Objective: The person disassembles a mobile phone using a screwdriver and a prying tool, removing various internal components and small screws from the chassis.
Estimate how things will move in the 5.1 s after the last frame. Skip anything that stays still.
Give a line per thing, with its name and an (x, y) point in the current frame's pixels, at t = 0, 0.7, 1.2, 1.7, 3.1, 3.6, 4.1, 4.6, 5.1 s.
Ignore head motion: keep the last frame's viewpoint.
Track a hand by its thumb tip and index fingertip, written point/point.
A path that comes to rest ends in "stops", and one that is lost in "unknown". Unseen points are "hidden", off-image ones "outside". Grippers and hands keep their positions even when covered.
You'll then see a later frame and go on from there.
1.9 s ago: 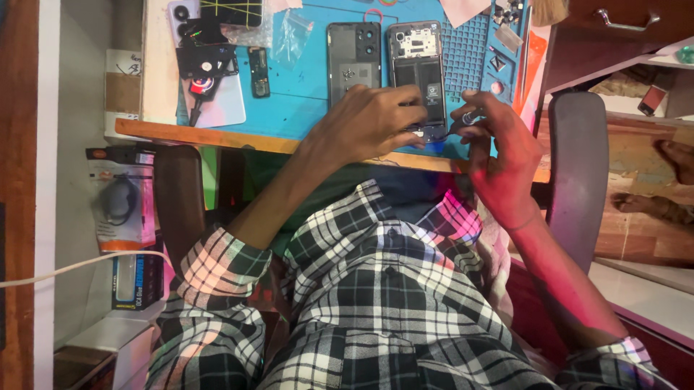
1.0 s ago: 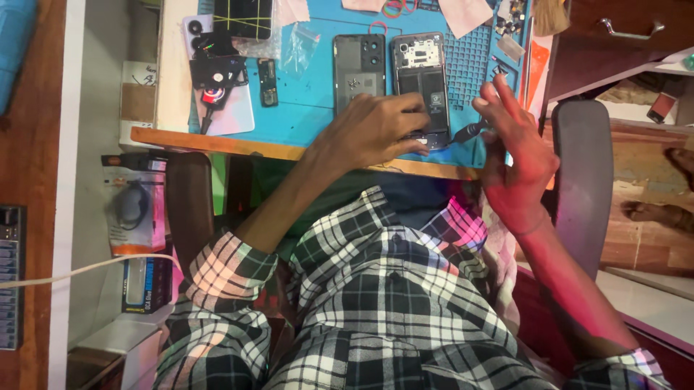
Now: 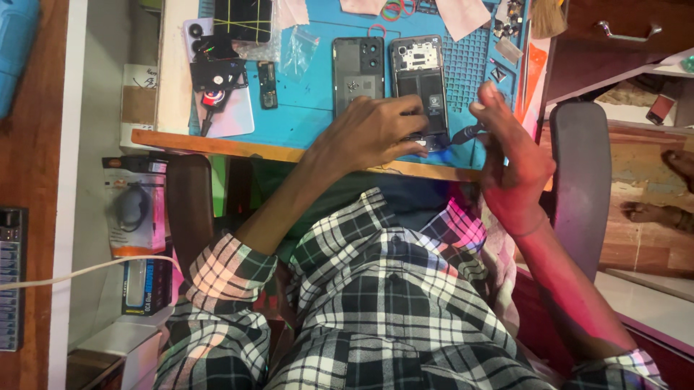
dark precision screwdriver: (468, 133) (473, 131) (466, 127) (451, 128) (449, 138) (447, 133) (470, 124) (457, 122) (448, 131)
left hand: (423, 160)/(417, 132) (423, 159)/(424, 136) (389, 112)/(387, 106) (351, 104)/(348, 96) (412, 158)/(411, 134) (410, 153)/(411, 133) (414, 142)/(409, 133) (354, 106)/(344, 92) (346, 106)/(336, 92)
right hand: (491, 140)/(481, 103) (473, 135)/(521, 92) (465, 132)/(501, 85) (444, 135)/(466, 98) (473, 137)/(457, 108) (447, 136)/(469, 99) (470, 128)/(508, 90) (452, 129)/(478, 89) (470, 138)/(454, 109)

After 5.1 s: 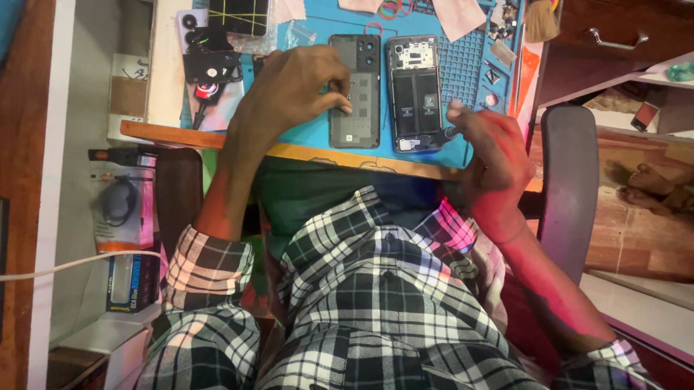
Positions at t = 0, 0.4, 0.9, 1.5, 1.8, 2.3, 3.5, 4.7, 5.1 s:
left hand: (348, 105)/(338, 91) (348, 80)/(334, 65) (404, 141)/(398, 122) (409, 151)/(409, 134) (411, 154)/(413, 137) (390, 120)/(385, 109) (391, 132)/(384, 115) (421, 154)/(420, 137) (419, 154)/(421, 137)
right hand: (473, 140)/(458, 110) (462, 140)/(460, 108) (475, 147)/(463, 109) (449, 138)/(462, 100) (451, 139)/(482, 98) (467, 132)/(498, 88) (466, 131)/(470, 93) (467, 128)/(469, 94) (458, 130)/(459, 97)

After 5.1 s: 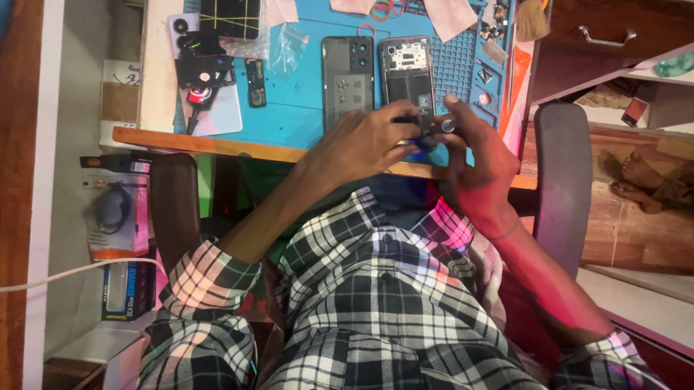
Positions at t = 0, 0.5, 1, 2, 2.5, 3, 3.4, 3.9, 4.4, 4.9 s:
left hand: (413, 154)/(414, 137) (414, 152)/(411, 137) (411, 153)/(415, 136) (415, 149)/(418, 135) (413, 149)/(416, 136) (412, 149)/(415, 137) (412, 148)/(414, 136) (407, 142)/(412, 130) stops
right hand: (451, 129)/(452, 96) (450, 124)/(454, 95) (448, 128)/(454, 99) (455, 138)/(452, 101) (462, 136)/(455, 100) (472, 144)/(456, 99) (463, 140)/(461, 98) (464, 138)/(462, 93) (472, 140)/(462, 94) (472, 139)/(460, 95)

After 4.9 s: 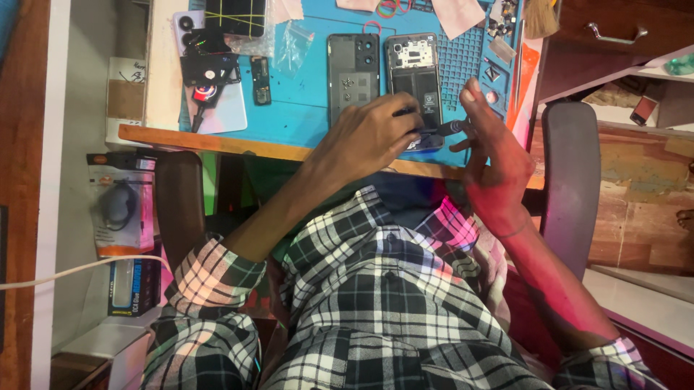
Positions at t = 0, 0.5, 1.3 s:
right hand: (479, 139)/(468, 94) (475, 139)/(472, 93) (457, 131)/(490, 88)

